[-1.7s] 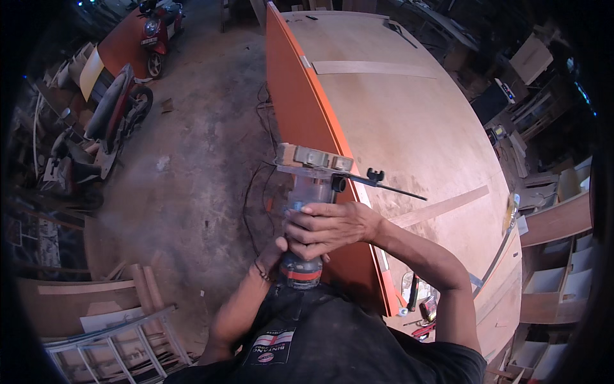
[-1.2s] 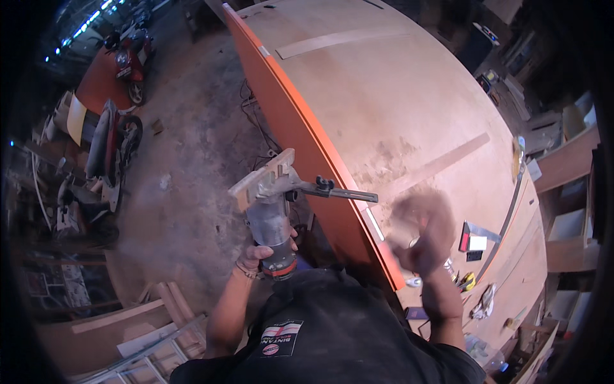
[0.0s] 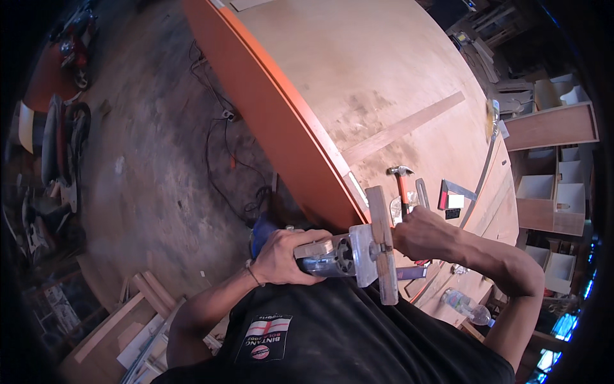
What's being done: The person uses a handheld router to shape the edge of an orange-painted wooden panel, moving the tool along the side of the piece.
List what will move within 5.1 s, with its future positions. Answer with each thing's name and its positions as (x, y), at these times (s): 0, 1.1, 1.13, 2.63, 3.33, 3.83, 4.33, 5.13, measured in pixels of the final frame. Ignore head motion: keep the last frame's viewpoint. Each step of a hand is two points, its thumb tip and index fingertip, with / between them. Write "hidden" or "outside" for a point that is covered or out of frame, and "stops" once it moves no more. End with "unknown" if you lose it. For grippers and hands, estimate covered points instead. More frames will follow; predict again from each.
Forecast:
handheld trim router with edge guide: (331, 256) (323, 242) (321, 241) (280, 214) (282, 214) (305, 240) (384, 131) (387, 153)
left hand: (322, 274)/(329, 237) (321, 258)/(322, 220) (323, 259)/(323, 221) (295, 250)/(289, 204) (298, 249)/(291, 207) (297, 243)/(314, 207) (389, 124)/(398, 126) (359, 213)/(337, 158)
right hand: (402, 242)/(406, 239) (402, 208)/(409, 203) (404, 208)/(410, 203) (386, 181)/(385, 170) (373, 196)/(361, 170) (363, 172)/(342, 192) (406, 200)/(372, 149) (378, 188)/(367, 155)

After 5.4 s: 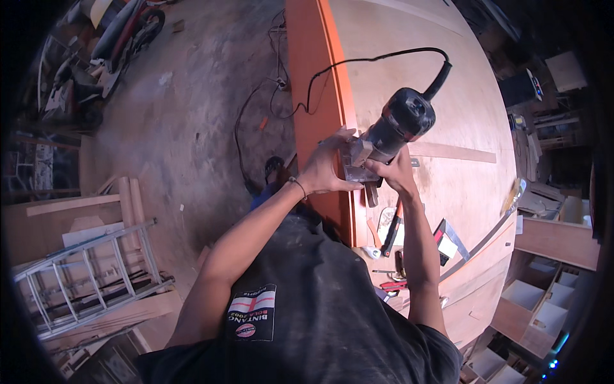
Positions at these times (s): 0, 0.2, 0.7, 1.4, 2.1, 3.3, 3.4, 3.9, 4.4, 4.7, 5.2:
handheld trim router with edge guide: (386, 137) (384, 142) (386, 141) (392, 155) (393, 159) (395, 159) (393, 158) (397, 163) (395, 163) stops
left hand: (359, 187)/(353, 130) (363, 186)/(360, 137) (367, 182)/(352, 126) (370, 181)/(362, 142) (371, 174)/(362, 148) (370, 172)/(363, 149) (367, 172)/(362, 149) (368, 177)/(364, 151) (370, 183)/(357, 145) stops
right hand: (367, 162)/(369, 135) (364, 166)/(367, 136) (363, 167)/(369, 135) (378, 170)/(394, 127) (378, 152)/(391, 134) (388, 163)/(395, 139) (387, 163)/(395, 140) (385, 171)/(396, 138) (392, 180)/(398, 146) (383, 181)/(395, 143) (378, 174)/(392, 142)

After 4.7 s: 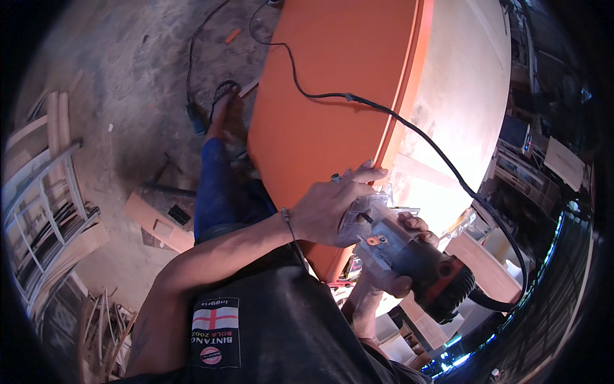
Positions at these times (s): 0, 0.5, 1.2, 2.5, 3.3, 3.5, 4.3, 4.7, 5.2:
handheld trim router with edge guide: (413, 258) (413, 260) (409, 262) (350, 269) (339, 246) (343, 247) (397, 259) (409, 262) (387, 252)
left hand: (367, 240)/(373, 189) (368, 242)/(374, 189) (369, 238)/(375, 191) (343, 236)/(350, 189) (345, 240)/(350, 180) (351, 240)/(354, 182) (360, 238)/(376, 193) (363, 237)/(376, 193) (355, 239)/(375, 192)
right hand: (400, 291)/(426, 232) (402, 293)/(425, 232) (399, 294)/(422, 232) (388, 217)/(370, 203) (377, 212)/(377, 193) (377, 212)/(379, 190) (381, 226)/(377, 210) (384, 229)/(377, 213) (379, 220)/(368, 205)

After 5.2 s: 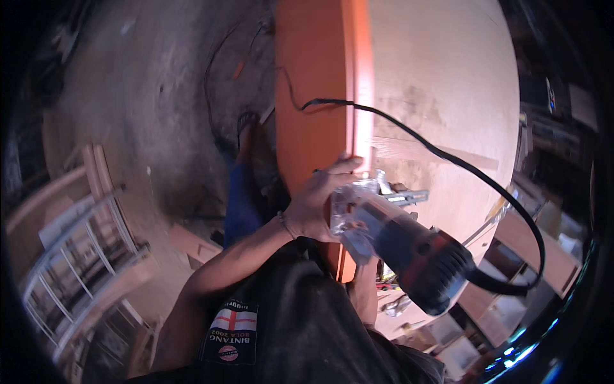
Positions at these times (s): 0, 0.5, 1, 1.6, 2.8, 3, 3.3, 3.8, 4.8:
handheld trim router with edge guide: (400, 242) (315, 191) (305, 190) (308, 211) (320, 192) (363, 201) (381, 210) (368, 192) (376, 202)
left hand: (356, 231)/(359, 179) (341, 214)/(352, 164) (340, 216)/(349, 156) (343, 216)/(355, 171) (352, 203)/(363, 162) (361, 217)/(364, 172) (362, 223)/(370, 188) (360, 224)/(371, 188) (362, 226)/(368, 184)
right hand: (394, 212)/(380, 198) (385, 186)/(373, 170) (382, 186)/(366, 169) (383, 190)/(366, 174) (376, 179)/(363, 180) (404, 223)/(409, 207) (347, 247)/(388, 191) (385, 181)/(374, 165) (352, 243)/(389, 182)

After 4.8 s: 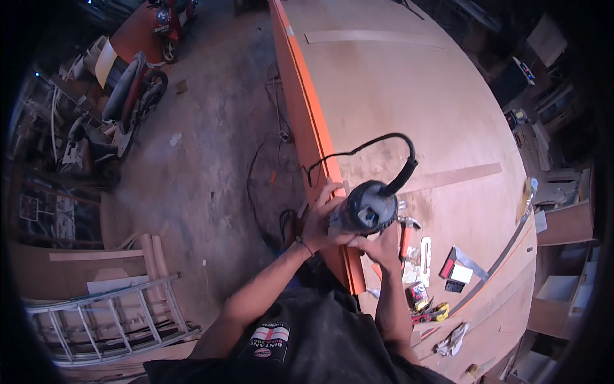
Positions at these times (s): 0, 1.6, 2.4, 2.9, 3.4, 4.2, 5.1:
handheld trim router with edge guide: (360, 213) (456, 219) (399, 227) (384, 227) (390, 224) (376, 237) (380, 232)
left hand: (358, 236)/(352, 204) (472, 213)/(468, 185) (371, 283)/(337, 224) (377, 286)/(341, 228) (378, 284)/(347, 228) stops
right hand: (346, 243)/(367, 198) (418, 225)/(439, 192) (386, 241)/(402, 203) (377, 238)/(387, 200) (384, 241)/(387, 202) (368, 263)/(384, 211) (376, 256)/(379, 213)

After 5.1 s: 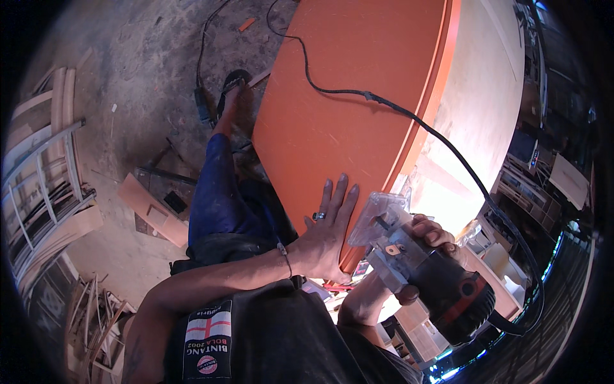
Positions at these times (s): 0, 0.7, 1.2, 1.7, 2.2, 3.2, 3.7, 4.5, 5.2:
handheld trim router with edge guide: (429, 272) (439, 259) (443, 254) (445, 251) (455, 240) (461, 232) (454, 240) (437, 261) (431, 270)
right hand: (406, 294)/(441, 246) (421, 273)/(459, 231) (430, 271)/(458, 229) (440, 260)/(453, 228) (457, 241)/(453, 217) (442, 263)/(467, 192) (434, 270)/(474, 210) (410, 302)/(464, 240) (411, 283)/(454, 253)

